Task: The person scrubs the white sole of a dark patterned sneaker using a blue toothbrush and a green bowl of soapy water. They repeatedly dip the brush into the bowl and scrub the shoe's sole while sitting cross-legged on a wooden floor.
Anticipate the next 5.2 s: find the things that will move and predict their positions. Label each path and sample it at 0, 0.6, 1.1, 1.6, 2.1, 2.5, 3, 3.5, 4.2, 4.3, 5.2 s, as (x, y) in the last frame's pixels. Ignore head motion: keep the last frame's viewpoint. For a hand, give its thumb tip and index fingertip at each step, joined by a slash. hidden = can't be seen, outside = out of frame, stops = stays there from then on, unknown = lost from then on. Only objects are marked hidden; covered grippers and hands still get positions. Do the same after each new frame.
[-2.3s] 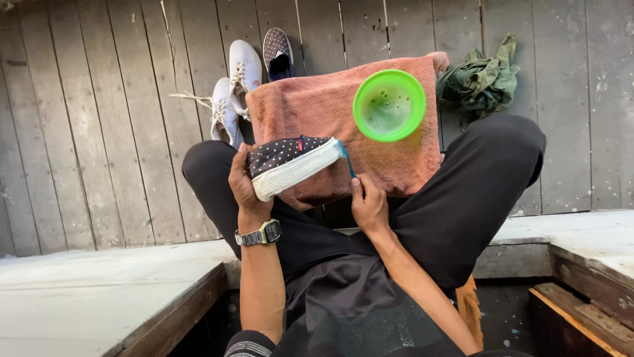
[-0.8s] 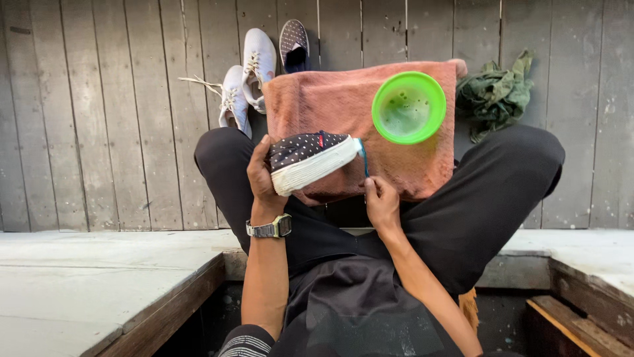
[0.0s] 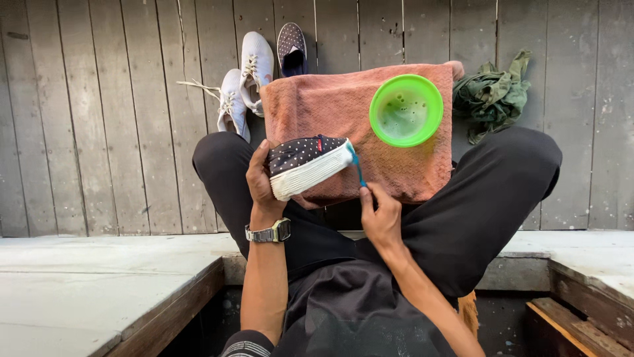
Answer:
dark polka-dot sneaker with white sole: (308, 165) (308, 163) (308, 163) (311, 163) (310, 163) (312, 163) (319, 162) (332, 158) stops
blue toothbrush: (359, 169) (360, 166) (346, 177) (340, 184) (340, 182) (338, 189) (363, 184) (367, 182) (363, 188) (370, 178) (372, 175)
left hand: (266, 142)/(274, 157) (267, 138)/(276, 156) (268, 139)/(275, 158) (272, 139)/(279, 155) (271, 141)/(280, 154) (274, 139)/(282, 161) (297, 129)/(308, 148) (313, 124)/(323, 144) (314, 127)/(326, 144) (314, 127)/(327, 145) (310, 127)/(321, 146)
right hand: (366, 187)/(359, 187) (366, 186)/(362, 184) (354, 195)/(347, 195) (352, 205)/(343, 207) (351, 202)/(344, 202) (347, 215)/(345, 209) (374, 209)/(371, 201) (379, 205)/(380, 196) (377, 209)/(380, 199) (384, 201)/(385, 192) (384, 197)/(384, 188)

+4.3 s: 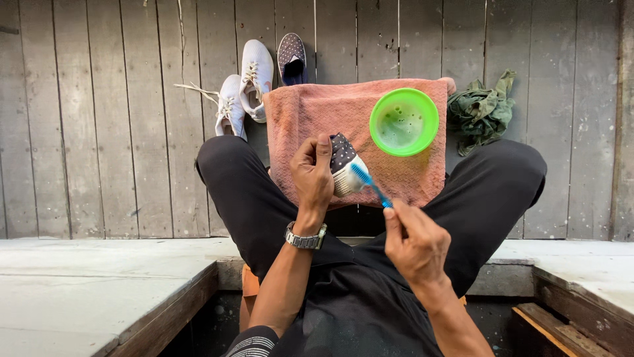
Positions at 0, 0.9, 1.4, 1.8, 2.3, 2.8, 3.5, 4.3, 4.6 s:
dark polka-dot sneaker with white sole: (345, 164) (340, 164) (334, 164) (326, 165) (322, 171) (318, 173) (315, 169) stops
blue toothbrush: (374, 187) (377, 184) (370, 184) (358, 186) (351, 187) (350, 190) (364, 178) stops
left hand: (324, 136)/(335, 155) (319, 137)/(329, 155) (309, 138)/(319, 157) (297, 136)/(305, 157) (282, 146)/(291, 156) (281, 146)/(285, 159) (274, 144)/(276, 165) (271, 141)/(282, 162) (268, 144)/(284, 148)
right hand: (388, 209)/(389, 201) (388, 205)/(388, 197) (384, 205)/(383, 197) (368, 208)/(360, 201) (362, 208)/(353, 209) (358, 208)/(351, 215) (369, 196)/(363, 200) stops

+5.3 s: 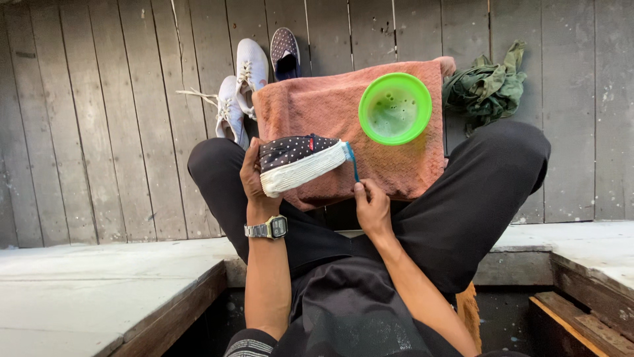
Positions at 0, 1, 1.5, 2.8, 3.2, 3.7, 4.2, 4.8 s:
dark polka-dot sneaker with white sole: (300, 163) (296, 164) (295, 162) (296, 165) (297, 170) (288, 175) (288, 177) (292, 171)
blue toothbrush: (355, 166) (356, 166) (352, 167) (348, 172) (360, 164) (360, 170) (363, 169) (344, 178)
left hand: (253, 138)/(265, 153) (253, 138)/(266, 150) (252, 143)/(267, 143) (251, 141)/(264, 153) (244, 153)/(246, 171) (228, 161)/(234, 175) (226, 159)/(230, 174) (249, 152)/(249, 169)
right hand: (362, 182)/(354, 188) (364, 183)/(355, 189) (356, 183)/(351, 188) (357, 185)/(347, 191) (363, 182)/(353, 187) (365, 189)/(357, 187) (366, 188)/(359, 184) (352, 193)/(347, 193)

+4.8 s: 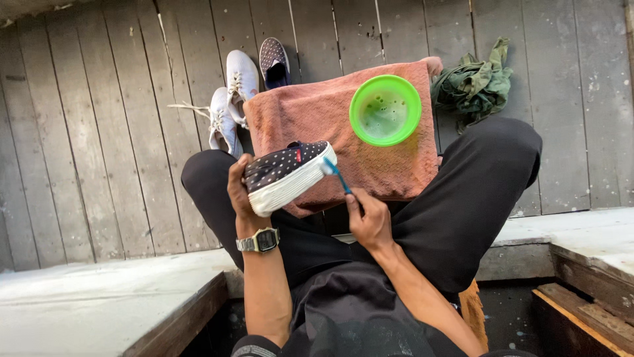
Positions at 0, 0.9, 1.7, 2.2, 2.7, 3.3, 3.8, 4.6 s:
dark polka-dot sneaker with white sole: (288, 176) (296, 172) (306, 156) (302, 150) (290, 147) (287, 146) (294, 146) (294, 145)
blue toothbrush: (341, 179) (342, 175) (342, 178) (342, 170) (333, 159) (329, 164) (336, 157) (338, 156)
left hand: (244, 158)/(245, 176) (261, 150)/(267, 168) (282, 125)/(290, 144) (277, 116)/(284, 147) (265, 118)/(265, 145) (253, 126)/(256, 156) (263, 126)/(268, 154) (262, 126)/(268, 155)
right hand: (350, 194)/(344, 195) (350, 192)/(344, 199) (355, 201)/(344, 215) (353, 195)/(345, 212) (344, 180)/(347, 194) (344, 185)/(344, 191) (350, 178)/(351, 184) (353, 178)/(353, 179)

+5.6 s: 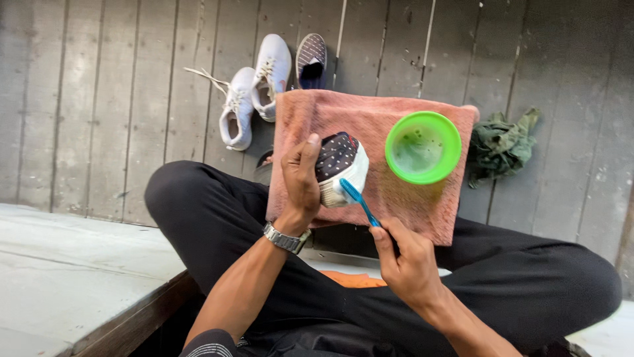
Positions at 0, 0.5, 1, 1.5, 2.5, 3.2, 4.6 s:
blue toothbrush: (363, 204) (366, 205) (375, 194) (376, 192) (358, 207) (377, 186) (367, 191)
right hand: (378, 231)/(377, 236) (379, 232)/(380, 235) (387, 223)/(389, 219) (390, 220)/(392, 214) (377, 234)/(382, 223) (391, 213)/(392, 215) (382, 217)/(377, 216)

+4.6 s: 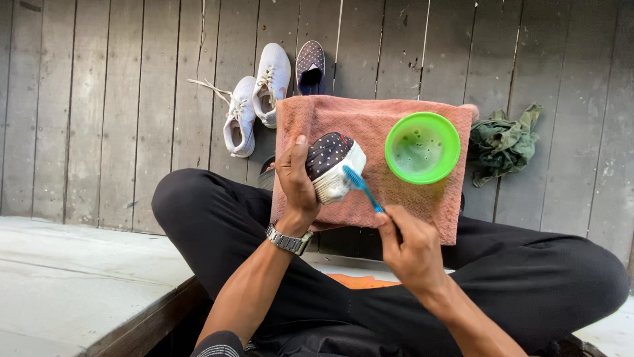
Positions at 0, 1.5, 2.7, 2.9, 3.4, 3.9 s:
dark polka-dot sneaker with white sole: (334, 166) (317, 166) (313, 163) (313, 162) (310, 162) (318, 163)
blue toothbrush: (367, 191) (359, 180) (359, 177) (361, 177) (358, 177) (350, 185)
left hand: (302, 139)/(312, 163) (281, 133)/(280, 157) (282, 124)/(277, 147) (280, 125)/(278, 147) (277, 125)/(273, 145) (283, 125)/(282, 146)
right hand: (382, 216)/(377, 215) (363, 203)/(358, 211) (362, 199)/(356, 209) (363, 198)/(358, 208) (360, 198)/(355, 209) (355, 208)/(349, 218)

